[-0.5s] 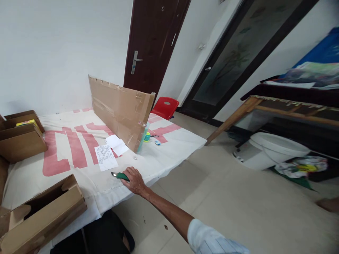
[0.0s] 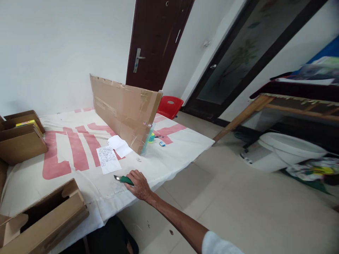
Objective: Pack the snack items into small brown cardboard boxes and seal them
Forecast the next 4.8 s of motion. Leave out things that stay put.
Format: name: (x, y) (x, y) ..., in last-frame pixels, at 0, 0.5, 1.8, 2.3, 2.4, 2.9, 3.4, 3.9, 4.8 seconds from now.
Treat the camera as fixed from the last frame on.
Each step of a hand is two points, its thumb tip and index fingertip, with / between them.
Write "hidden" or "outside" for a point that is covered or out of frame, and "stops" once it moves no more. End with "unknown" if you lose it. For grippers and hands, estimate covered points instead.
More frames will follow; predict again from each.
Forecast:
small brown cardboard box: hidden (51, 218) (55, 228) (56, 235) (56, 235) (65, 231) (63, 239) (61, 235) outside
green utility knife: (124, 180) (128, 181) (118, 218) stops
red snack packet: hidden hidden hidden (45, 244) (45, 244) (45, 244) (55, 242) (47, 242) outside

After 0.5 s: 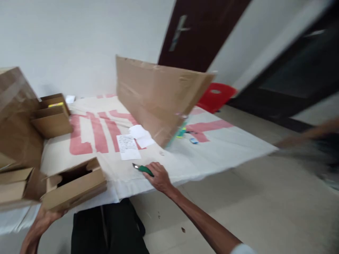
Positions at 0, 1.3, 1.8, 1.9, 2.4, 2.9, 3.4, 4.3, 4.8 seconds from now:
small brown cardboard box: (74, 185) (81, 190) (83, 195) (83, 195) (90, 193) (87, 199) (86, 196) (87, 190) (87, 190)
green utility knife: (143, 169) (137, 196) stops
red snack packet: hidden hidden (72, 201) (72, 201) (72, 201) (78, 202) (72, 201) (6, 204) (7, 168)
left hand: (64, 199)/(61, 192) (44, 194)/(58, 189) (65, 215)/(57, 184) (68, 218)/(57, 184) (70, 221)/(56, 187) (67, 218)/(56, 187) (66, 215)/(55, 184) (30, 179)/(41, 179) (36, 167)/(41, 156)

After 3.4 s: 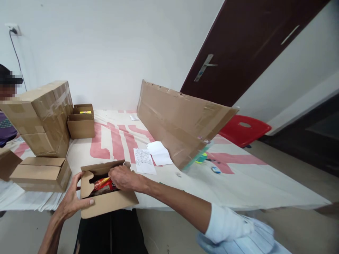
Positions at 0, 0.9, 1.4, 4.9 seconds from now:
red snack packet: (104, 185) (105, 153) (95, 138) hidden
left hand: (94, 196)/(85, 171) (89, 155)/(89, 159) (90, 149)/(88, 143) unknown
right hand: (115, 179)/(114, 181) (120, 135)/(117, 140) (114, 138)/(109, 139) (129, 170)/(125, 171)

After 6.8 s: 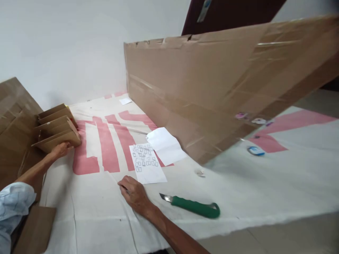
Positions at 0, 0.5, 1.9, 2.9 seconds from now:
small brown cardboard box: (36, 229) (36, 229) (89, 223) (89, 240)
right hand: (123, 186)/(119, 188) (124, 190)/(120, 192) (111, 235)/(109, 204) outside

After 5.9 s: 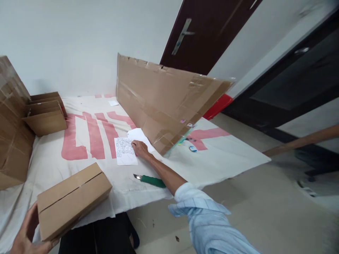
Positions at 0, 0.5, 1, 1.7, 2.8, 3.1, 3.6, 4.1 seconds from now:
small brown cardboard box: hidden (80, 201) (72, 213) (76, 212) (75, 213) (76, 212) (76, 207) (76, 212)
green utility knife: (150, 181) (150, 181) (150, 181) (147, 183) (51, 223) (118, 183) (144, 250) (144, 250)

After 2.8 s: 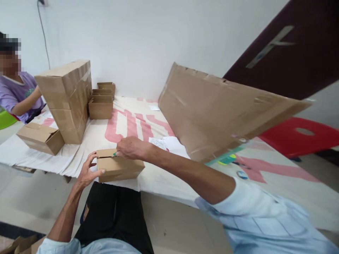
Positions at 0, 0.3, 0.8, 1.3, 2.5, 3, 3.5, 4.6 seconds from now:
green utility knife: (120, 153) (164, 150) (179, 183) stops
white and teal soft pack: hidden hidden hidden (123, 165) (130, 149) (124, 111) (116, 128) (126, 94)
left hand: (105, 169)/(101, 158) (105, 169)/(102, 154) (105, 174)/(102, 148) (112, 175)/(105, 149) (113, 170)/(103, 139) (115, 120)/(107, 101) (113, 138)/(112, 127) (116, 113)/(108, 86)
right hand: (120, 152)/(125, 155) (157, 154)/(158, 156) (143, 163)/(140, 153) (132, 178)/(135, 182) (130, 150)/(124, 137) (143, 113)/(136, 100) (124, 126)/(123, 127) (148, 102)/(142, 86)

